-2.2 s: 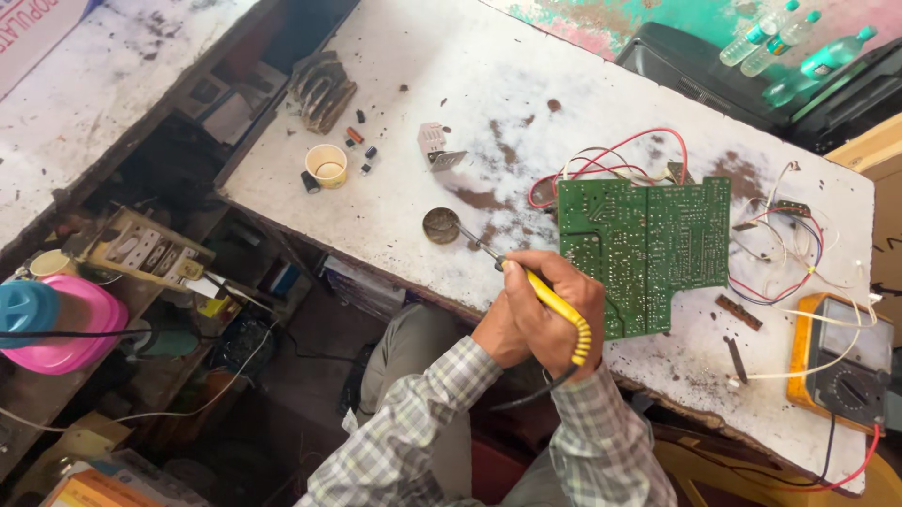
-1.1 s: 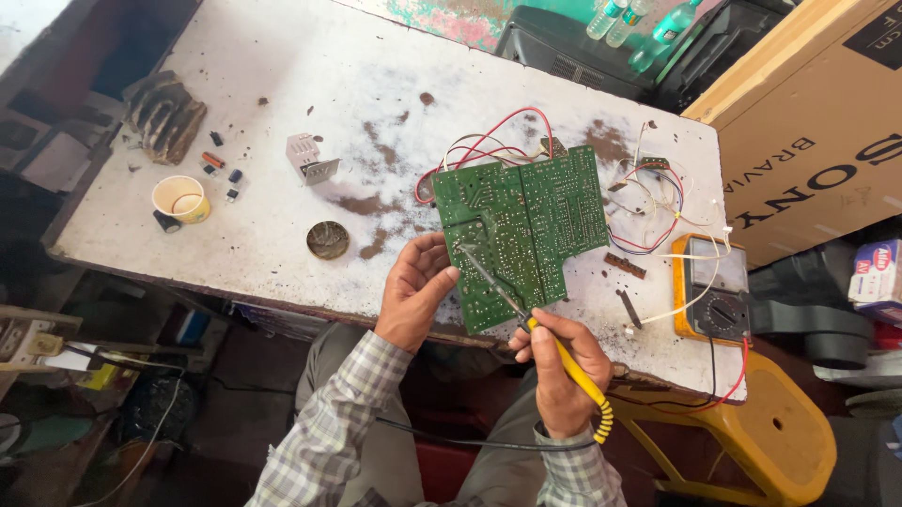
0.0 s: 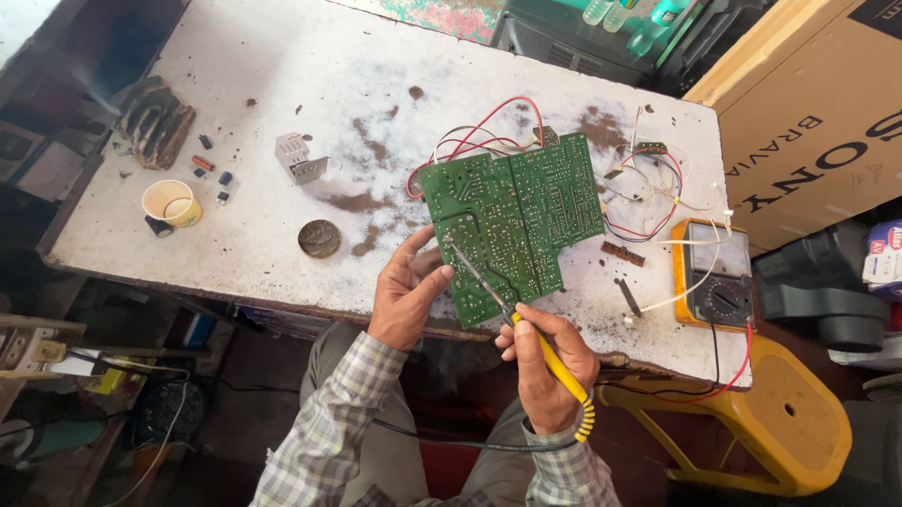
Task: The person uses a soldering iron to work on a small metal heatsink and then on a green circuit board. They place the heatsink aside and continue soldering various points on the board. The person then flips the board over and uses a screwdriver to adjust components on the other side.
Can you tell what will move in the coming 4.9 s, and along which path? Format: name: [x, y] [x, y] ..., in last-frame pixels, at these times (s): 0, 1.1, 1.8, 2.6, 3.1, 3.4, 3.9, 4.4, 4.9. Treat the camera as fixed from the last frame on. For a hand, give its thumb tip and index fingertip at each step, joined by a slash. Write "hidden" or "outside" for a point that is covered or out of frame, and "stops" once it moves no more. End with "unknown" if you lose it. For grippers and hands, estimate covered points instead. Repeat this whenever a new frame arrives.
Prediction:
yellow-handled soldering iron: [527, 331] [554, 338] [525, 322] [536, 327] [549, 335] [638, 402] [542, 343] [525, 328] [530, 329]
left hand: [449, 271]/[437, 224] [433, 260]/[432, 224] [438, 264]/[436, 228] [440, 265]/[439, 228] [437, 265]/[434, 229] [434, 262]/[435, 237] [432, 263]/[437, 258] stops
right hand: [524, 326]/[521, 308] [557, 339]/[552, 321] [523, 322]/[520, 304] [540, 315]/[529, 302] [563, 328]/[551, 317] [656, 396]/[640, 402] [547, 344]/[543, 326] [523, 328]/[521, 308] [528, 326]/[525, 310]

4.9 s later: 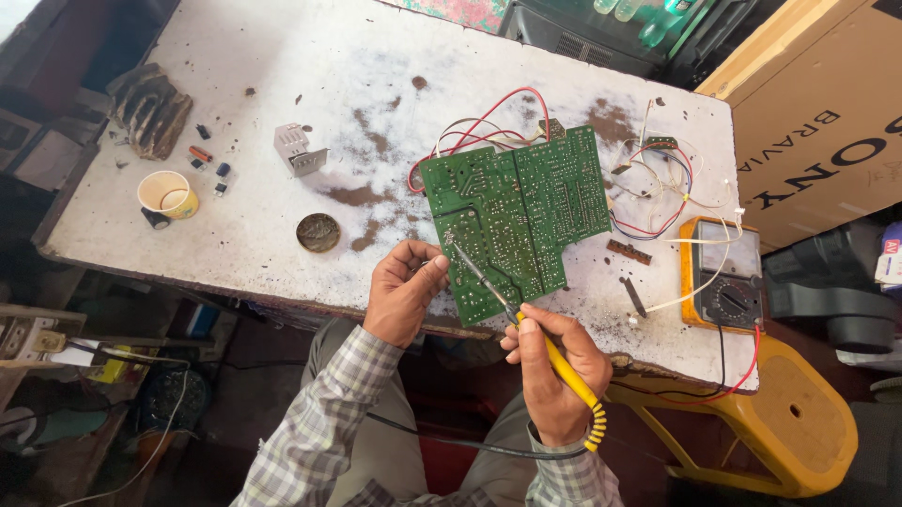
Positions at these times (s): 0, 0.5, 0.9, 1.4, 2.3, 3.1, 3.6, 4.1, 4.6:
yellow-handled soldering iron: [531, 327] [640, 399] [637, 390] [576, 376] [538, 362] [665, 413] [598, 387] [542, 361] [587, 381]
left hand: [439, 262]/[437, 258] [445, 238]/[442, 243] [427, 242]/[432, 246] [433, 264]/[439, 255] [442, 277]/[449, 268] [410, 273]/[421, 263] [445, 272]/[437, 272] [424, 272]/[436, 270] [422, 272]/[434, 270]
right hand: [530, 324]/[527, 307] [661, 394]/[640, 398] [661, 390]/[639, 387] [579, 377]/[578, 358] [542, 361]/[540, 344] [684, 406]/[663, 398] [618, 385]/[604, 368] [544, 361]/[540, 346] unknown

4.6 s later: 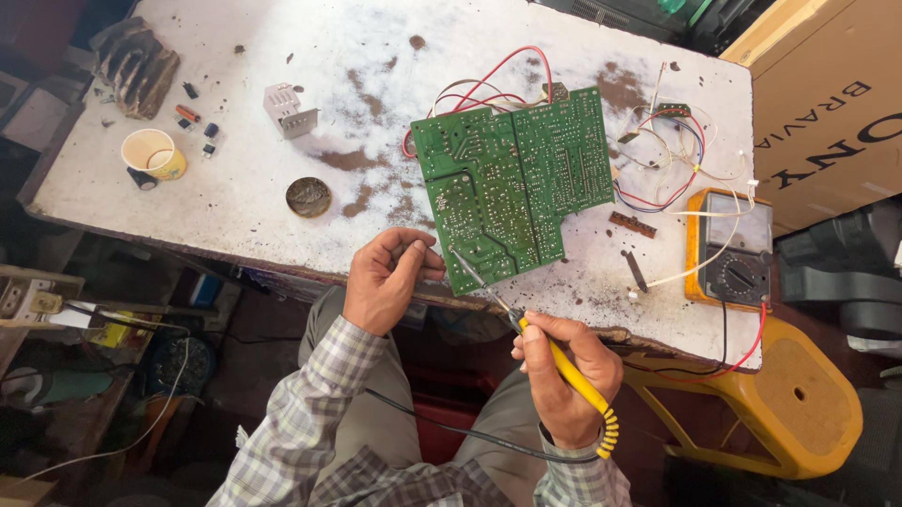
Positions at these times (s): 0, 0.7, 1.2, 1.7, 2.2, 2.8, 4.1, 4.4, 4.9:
yellow-handled soldering iron: [585, 357] [632, 379] [585, 358] [580, 371] [383, 337] [462, 367] [456, 378] [457, 374] [459, 370]
small dark metal blade: [636, 270] [636, 270] [636, 270] [636, 270] [636, 270] [627, 263] [559, 331] [561, 327] [571, 330]
left hand: [419, 244]/[432, 242] [439, 241]/[445, 240] [379, 305]/[395, 336] [419, 344]/[423, 369] [398, 359]/[412, 344] [462, 378]/[458, 358] [462, 387]/[450, 379] [465, 381]/[448, 382] [466, 377]/[437, 385]

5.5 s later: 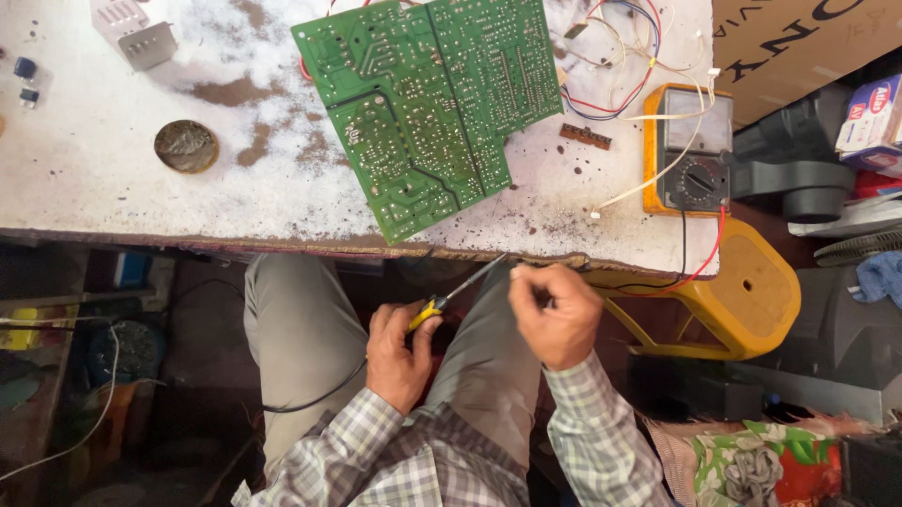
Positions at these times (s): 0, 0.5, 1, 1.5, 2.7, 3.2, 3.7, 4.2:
left hand: [436, 320]/[423, 305] [434, 321]/[413, 319] [434, 319]/[408, 317] [430, 316]/[405, 317] [421, 318]/[417, 311] [417, 314]/[430, 327] [419, 308]/[430, 337] [427, 303]/[433, 335]
right hand: [521, 272]/[527, 275] [513, 267]/[517, 267] [514, 260]/[521, 267] [519, 258]/[523, 263] [514, 259]/[522, 260] [523, 257]/[525, 258] [516, 257]/[520, 257] [539, 244]/[540, 248]

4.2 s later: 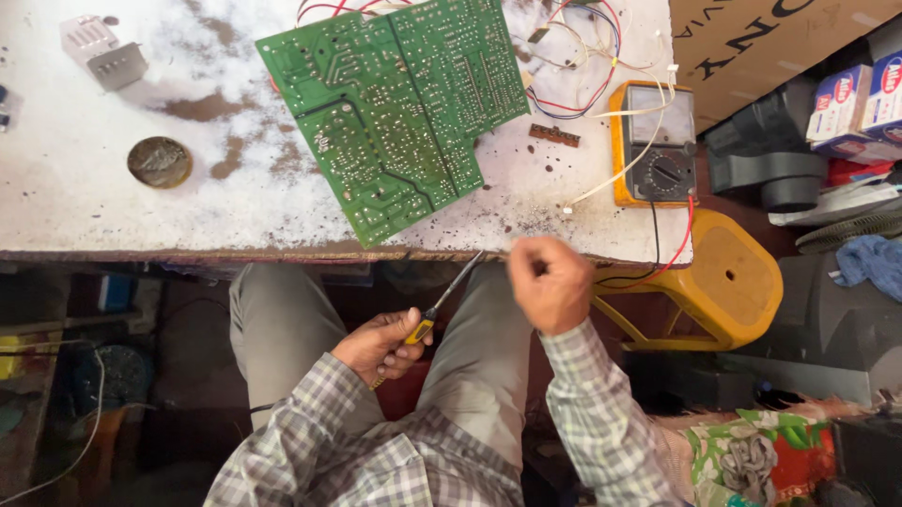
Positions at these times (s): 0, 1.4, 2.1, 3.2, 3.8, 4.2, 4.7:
yellow-handled soldering iron: [420, 330] [398, 306] [406, 349] hidden [753, 348] [779, 369] [785, 437]
small dark metal blade: [499, 255] [503, 257] [573, 125] stops
left hand: [414, 309]/[422, 340] [415, 309]/[397, 314] [418, 363]/[410, 350] [340, 382]/[351, 362] [193, 421]/[188, 402] [263, 496]/[271, 431] [461, 324]/[441, 295]
right hand: [519, 243]/[521, 247] [518, 242]/[520, 246] [592, 121]/[604, 113] [684, 195]/[672, 190] [782, 370]/[748, 367] [816, 385]/[783, 373] [833, 461]/[795, 437]

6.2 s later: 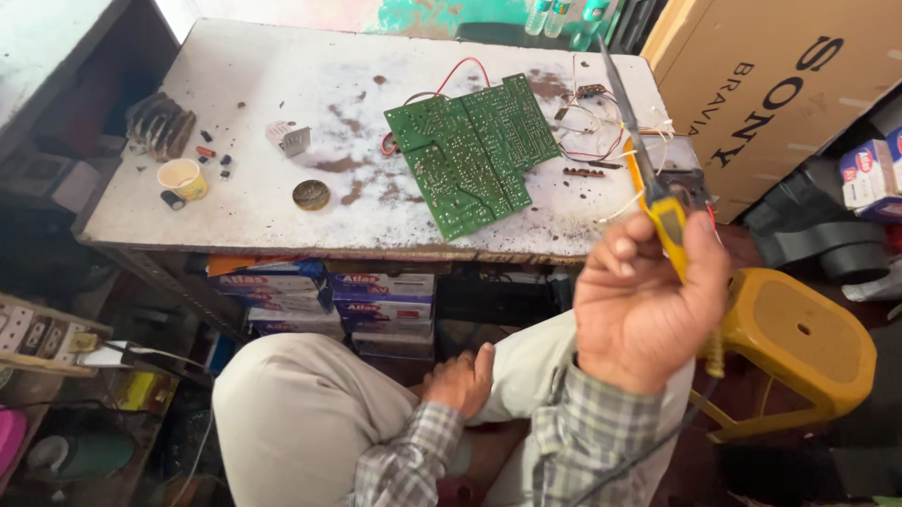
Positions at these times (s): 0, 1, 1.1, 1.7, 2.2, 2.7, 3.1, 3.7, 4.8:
yellow-handled soldering iron: [667, 218] [629, 273] [618, 276] [581, 279] [406, 204] [403, 207] [494, 211] [542, 277] [529, 277]
green circuit board: [469, 152] [469, 152] [472, 158] [482, 176] [498, 174] [502, 174] [483, 173] [477, 184] [479, 184]
left hand: [493, 345]/[475, 361] [432, 240]/[407, 223] [441, 233]/[431, 214] [420, 240]/[431, 230] [437, 239]/[448, 231] [447, 240]/[459, 230] [430, 240]/[439, 228] [417, 224]/[429, 213] [423, 225]/[434, 210]
right hand: [715, 228]/[680, 226] [659, 271]/[632, 261] [648, 273]/[622, 263] [603, 270]/[582, 264] [404, 196]/[401, 193] [392, 193]/[397, 200] [510, 200]/[496, 200] [558, 268]/[547, 270] [541, 262]/[529, 273]

